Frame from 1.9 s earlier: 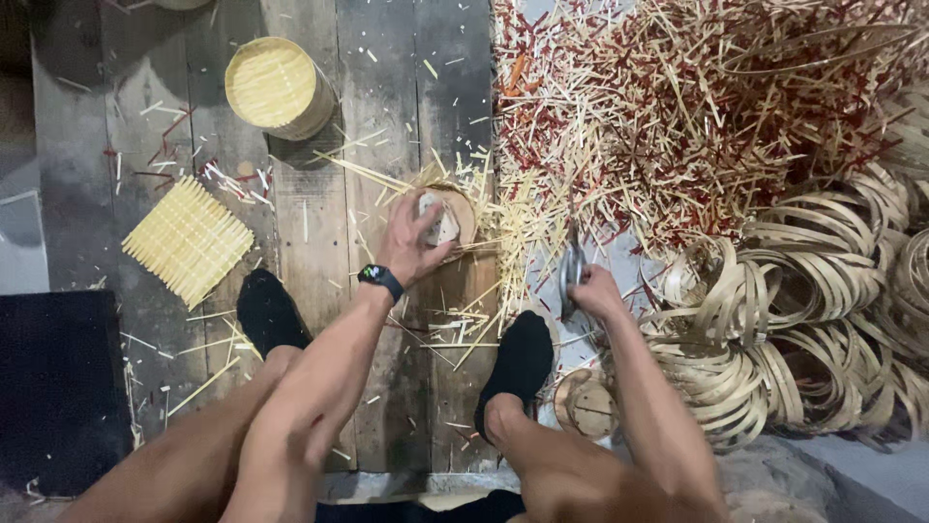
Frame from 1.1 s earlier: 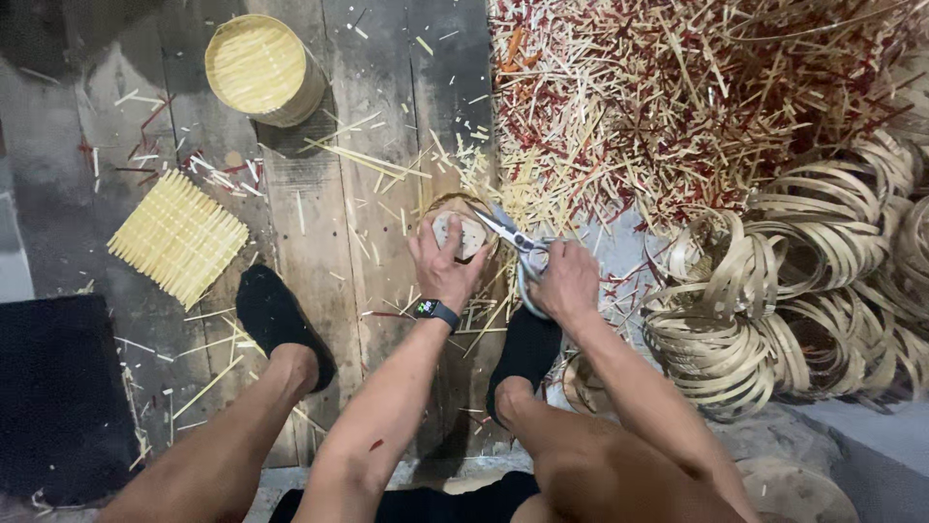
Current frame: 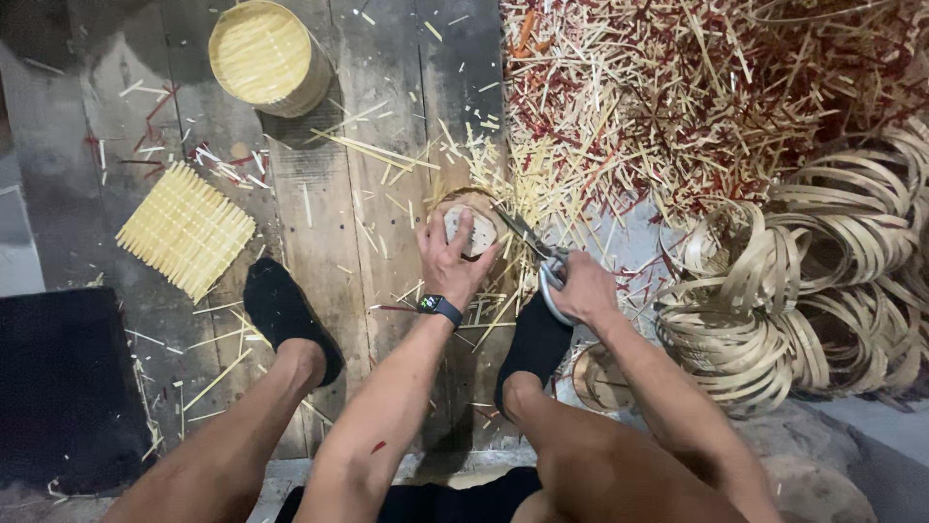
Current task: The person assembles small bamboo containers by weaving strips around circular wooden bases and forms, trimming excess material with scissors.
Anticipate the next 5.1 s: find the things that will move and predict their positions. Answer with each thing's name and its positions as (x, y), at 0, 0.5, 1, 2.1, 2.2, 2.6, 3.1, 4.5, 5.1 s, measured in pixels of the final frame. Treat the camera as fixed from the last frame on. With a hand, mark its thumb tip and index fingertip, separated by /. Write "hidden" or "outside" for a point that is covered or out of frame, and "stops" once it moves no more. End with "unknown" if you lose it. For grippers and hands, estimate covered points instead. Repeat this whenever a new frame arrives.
large metal scissors: (540, 250) (543, 231) (537, 223) (547, 225) (534, 227) (549, 223) (539, 227) (569, 207) (540, 233)
round woven bamboo tray: (467, 221) (472, 221) (474, 230) (465, 232) stops
left hand: (495, 249)/(472, 210) (490, 252)/(475, 214) (485, 260)/(467, 204) (483, 260)/(458, 213) (489, 257)/(466, 209) (486, 257)/(447, 215) (484, 258)/(444, 220) (476, 270)/(463, 218) (488, 267)/(456, 216)
right hand: (547, 277)/(570, 270) (556, 253)/(585, 241) (558, 247)/(582, 228) (565, 241)/(590, 228) (549, 248)/(582, 232) (571, 246)/(588, 230) (558, 243)/(582, 225) (570, 233)/(596, 232) (568, 247)/(578, 237)

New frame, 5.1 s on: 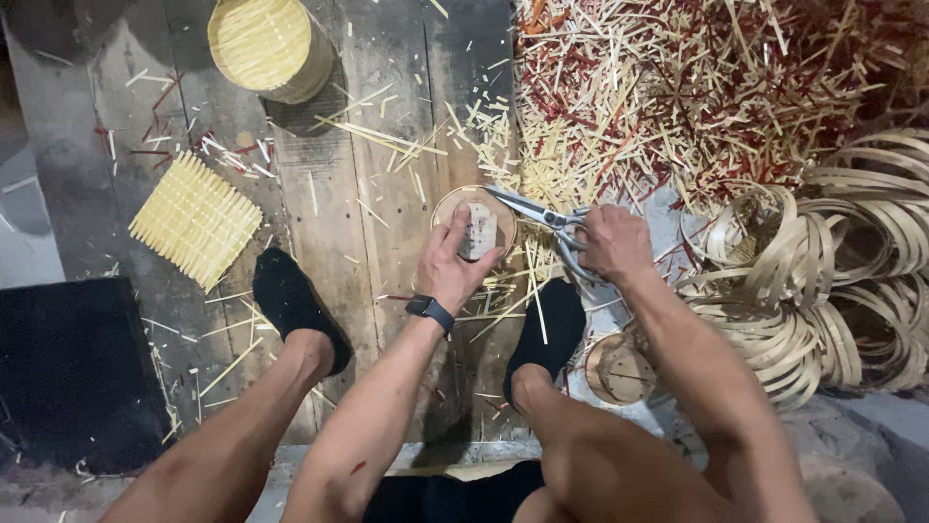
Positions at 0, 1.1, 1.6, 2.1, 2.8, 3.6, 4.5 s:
large metal scissors: (553, 219) (629, 196) stops
round wooden form with block handle: (476, 228) (495, 247) (491, 239) (488, 235) (483, 234) (514, 232) (560, 266)
round woven bamboo tray: (473, 227) (496, 241) (490, 238) (487, 238) (479, 236) (451, 231) (411, 150)
left hand: (498, 255)/(464, 203) (500, 203)/(493, 196) (450, 233)/(444, 230) (450, 234)/(447, 232) (451, 242)/(455, 243) (401, 218)/(415, 211) (394, 203)/(412, 185)
right hand: (582, 234)/(593, 224) (530, 233)/(532, 236) (529, 245)/(532, 240) (526, 247)/(528, 234) (517, 256)/(529, 248) (535, 227)/(517, 216) (582, 263)/(570, 261)

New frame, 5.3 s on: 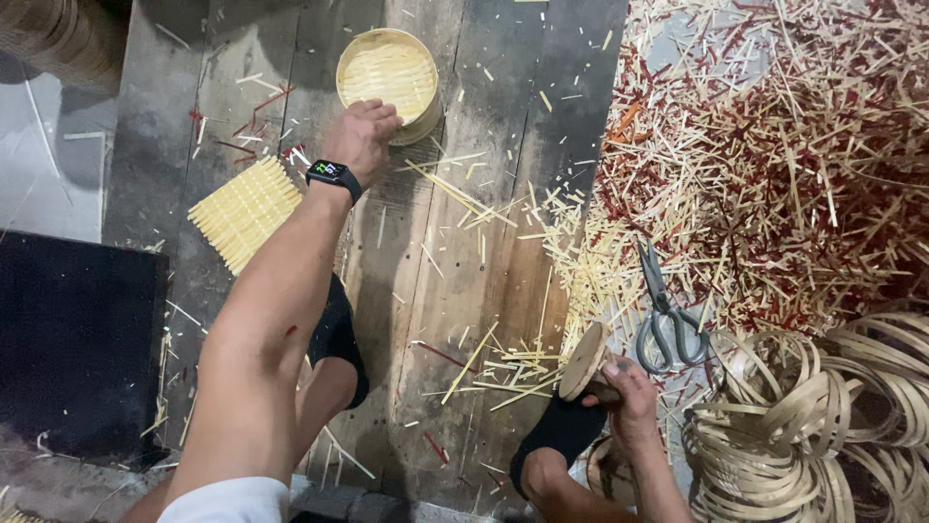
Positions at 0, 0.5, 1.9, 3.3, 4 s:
round wooden form with block handle: (588, 365) (562, 328) (487, 294) hidden hidden
square woven bamboo mat: hidden hidden (166, 149) (492, 304) (500, 312)
left hand: (378, 136)/(396, 120) (407, 180)/(413, 143) (172, 184)/(174, 178) (454, 302)/(439, 286) (572, 303)/(592, 295)
right hand: (614, 369)/(599, 359) (604, 333)/(574, 308) (549, 316)/(539, 329) (630, 320)/(648, 314) (696, 371)/(686, 360)

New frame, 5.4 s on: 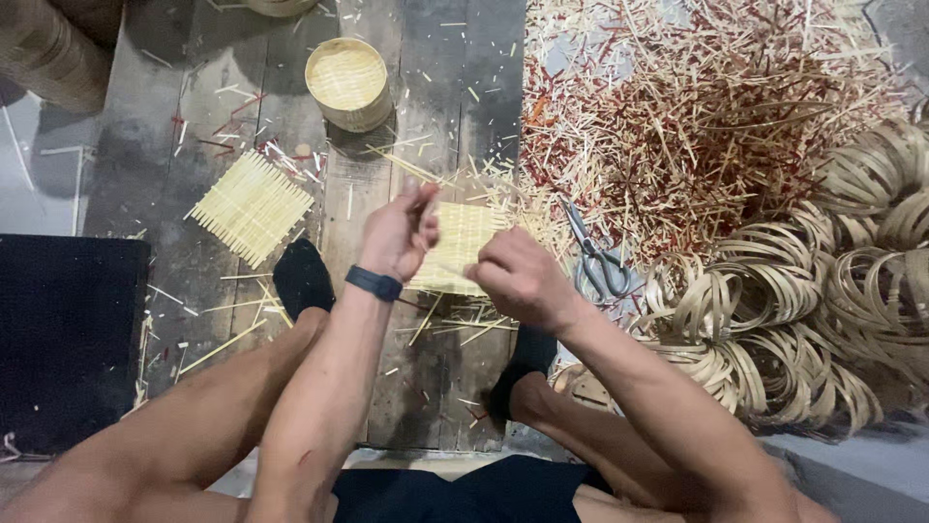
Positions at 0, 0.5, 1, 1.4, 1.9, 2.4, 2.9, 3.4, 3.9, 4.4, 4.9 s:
thin bamboo ring: (467, 232) (467, 231) (463, 220) (456, 232) (451, 248) (451, 248) (454, 250) (453, 257) stops
left hand: (409, 174)/(437, 185) (438, 193)/(440, 215) (420, 184)/(426, 206) (418, 220)/(414, 214) (414, 244)/(415, 230) (418, 246)/(411, 235) (416, 249)/(408, 239) (418, 245)/(413, 243) (462, 218)/(462, 212) (462, 218)/(453, 225) (455, 216)/(446, 213)
right hand: (472, 268)/(485, 271) (502, 198)/(502, 228) (508, 203)/(498, 224) (493, 227)/(496, 224) (486, 244)/(492, 239) (488, 243)/(493, 237) (486, 247)/(491, 242) (487, 251)/(491, 246) (445, 282)/(446, 301) (487, 239)/(490, 242) (475, 208)/(476, 211)

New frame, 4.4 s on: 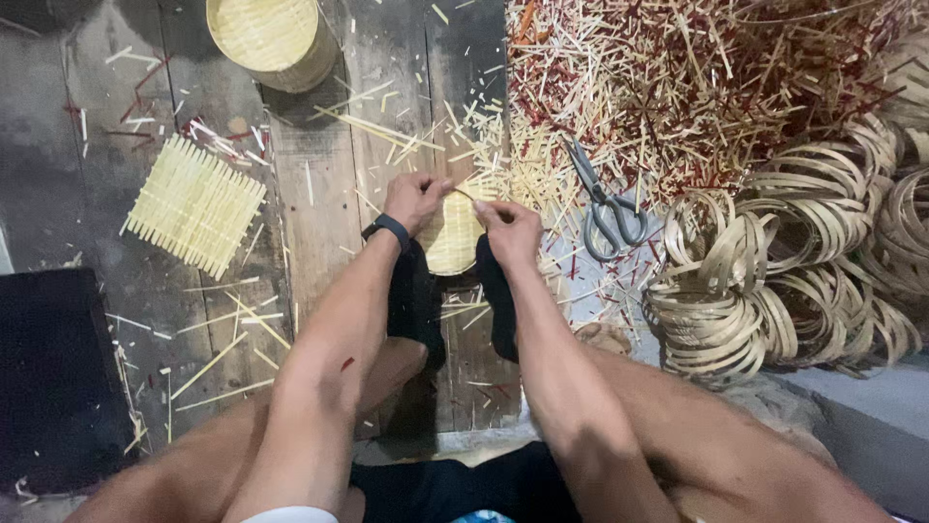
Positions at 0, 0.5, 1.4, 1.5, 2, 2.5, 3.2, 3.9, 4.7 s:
large metal scissors: (599, 198) (599, 198) (599, 198) (599, 198) (607, 209) (580, 204) (518, 218) (533, 216) (524, 219)
round wooden form with block handle: hidden hidden hidden hidden (453, 215) (461, 216) (471, 217) (472, 221) (476, 227)
square woven bamboo mat: (451, 232) (451, 232) (451, 232) (437, 230) (475, 243) hidden hidden hidden hidden
thin bamboo ring: (449, 231) (447, 233) (435, 231) (437, 228) (456, 225) (461, 217) (471, 215) (471, 219) (475, 226)
left hand: (448, 183)/(438, 191) (438, 181)/(428, 177) (401, 208)/(395, 215) (410, 220)/(396, 207) (455, 255)/(468, 252) (467, 243)/(467, 185) (487, 246)/(480, 200) (486, 244)/(456, 191) (471, 252)/(472, 204)
right hand: (479, 208)/(484, 209) (461, 172)/(462, 174) (431, 166)/(428, 166) (491, 127)/(483, 134) (635, 233)/(636, 232) (593, 248)/(607, 223) (541, 248)/(561, 229) (560, 231)/(570, 214) (555, 237)/(563, 218)

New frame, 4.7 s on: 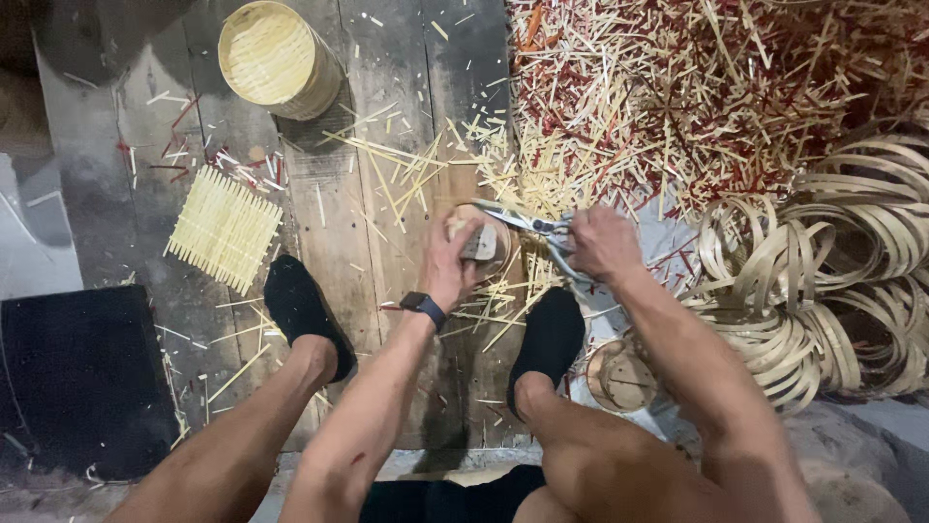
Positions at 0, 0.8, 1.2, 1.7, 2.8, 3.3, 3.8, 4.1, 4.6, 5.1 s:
large metal scissors: (540, 228) (534, 223) (538, 223) (540, 223) (545, 222) (554, 226) (616, 206) stops
round wooden form with block handle: (479, 241) (471, 239) (472, 241) (475, 243) (472, 240) (470, 238) (482, 246) (491, 261) (491, 263) (486, 254)
thin bamboo ring: (478, 240) (465, 238) (465, 237) (471, 240) (472, 237) (472, 237) (479, 244) (490, 254) stops
left hand: (476, 266)/(473, 218) (487, 258)/(456, 210) (481, 261)/(460, 217) (470, 270)/(481, 225) (473, 271)/(489, 247) (471, 270)/(486, 247) (464, 209)/(456, 202) (491, 214)/(483, 215) (486, 213)/(478, 212) (452, 252)/(444, 244)
right hand: (573, 247)/(583, 226) (551, 242)/(578, 219) (554, 243)/(582, 220) (558, 240)/(585, 223) (563, 243)/(589, 225) (575, 242)/(589, 243) (568, 242)/(581, 223) (518, 245)/(526, 241) (516, 247)/(525, 242) (521, 256)/(524, 253)

